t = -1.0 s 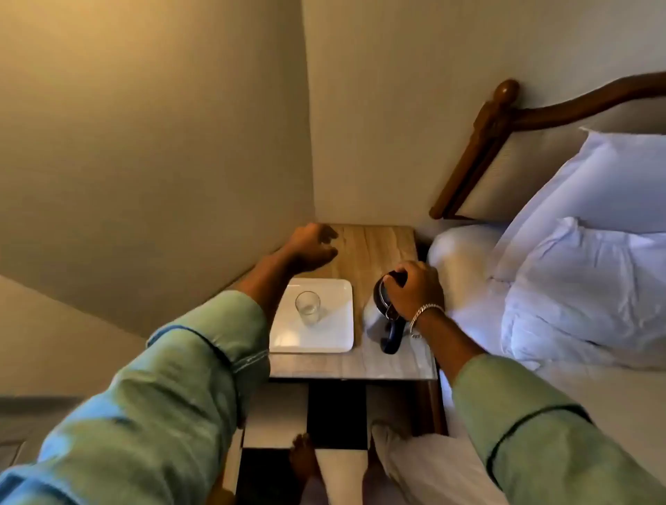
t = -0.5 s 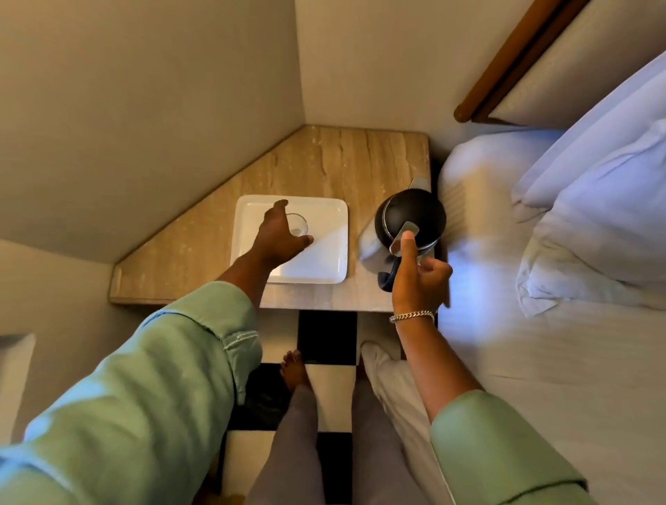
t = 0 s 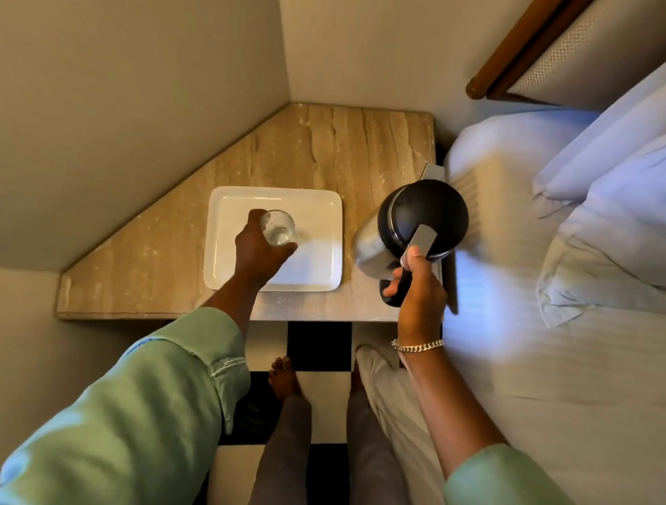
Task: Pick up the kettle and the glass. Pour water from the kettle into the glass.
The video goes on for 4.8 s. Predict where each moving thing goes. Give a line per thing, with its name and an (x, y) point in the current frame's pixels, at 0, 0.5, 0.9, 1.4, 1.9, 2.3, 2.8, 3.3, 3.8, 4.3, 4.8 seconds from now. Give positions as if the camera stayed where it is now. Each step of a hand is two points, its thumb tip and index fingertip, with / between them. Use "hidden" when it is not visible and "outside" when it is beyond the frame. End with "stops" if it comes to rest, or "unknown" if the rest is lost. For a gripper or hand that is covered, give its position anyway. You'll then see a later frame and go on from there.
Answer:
steel kettle with black lid: (408, 231) (418, 214) (413, 193) (450, 129) (521, 28) outside hidden hidden hidden hidden hidden
small clear drinking glass: (277, 229) (286, 199) (286, 170) (265, 138) (278, 146) (279, 135) (290, 150) (280, 157) (284, 170) (295, 174) (299, 181)
left hand: (296, 244)/(269, 218) (308, 223)/(286, 181) (305, 204)/(282, 143) (294, 182)/(267, 112) (315, 182)/(279, 119) (320, 173)/(283, 103) (331, 190)/(290, 124) (324, 196)/(283, 132) (324, 210)/(282, 145) (331, 218)/(288, 144) (336, 225)/(291, 152)
right hand: (413, 250)/(395, 270) (451, 221)/(434, 259) (480, 141)/(454, 205) outside/(514, 45) outside outside unknown

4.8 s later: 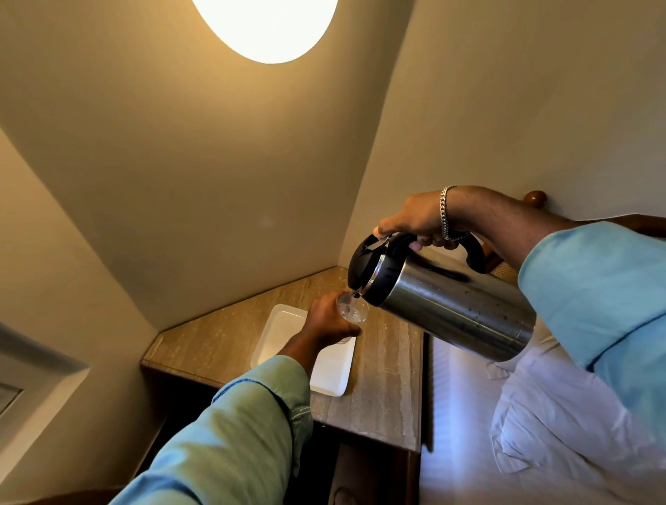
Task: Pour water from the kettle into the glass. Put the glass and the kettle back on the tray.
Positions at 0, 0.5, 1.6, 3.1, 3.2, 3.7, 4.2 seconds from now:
steel kettle with black lid: (440, 297) (442, 299) (445, 306) (403, 345) (400, 345) (396, 347) (392, 351)
small clear drinking glass: (352, 309) (354, 311) (357, 312) (325, 324) (321, 328) (316, 337) (317, 341)
left hand: (364, 332)/(349, 297) (365, 333)/(352, 299) (370, 334)/(355, 302) (339, 342)/(325, 313) (336, 344)/(321, 317) (328, 352)/(316, 328) (330, 357)/(316, 331)
right hand: (375, 231)/(412, 246) (379, 234)/(416, 250) (389, 242)/(417, 263) (446, 347)/(415, 371) (436, 351)/(409, 368) (424, 365)/(402, 371) (417, 372)/(396, 371)

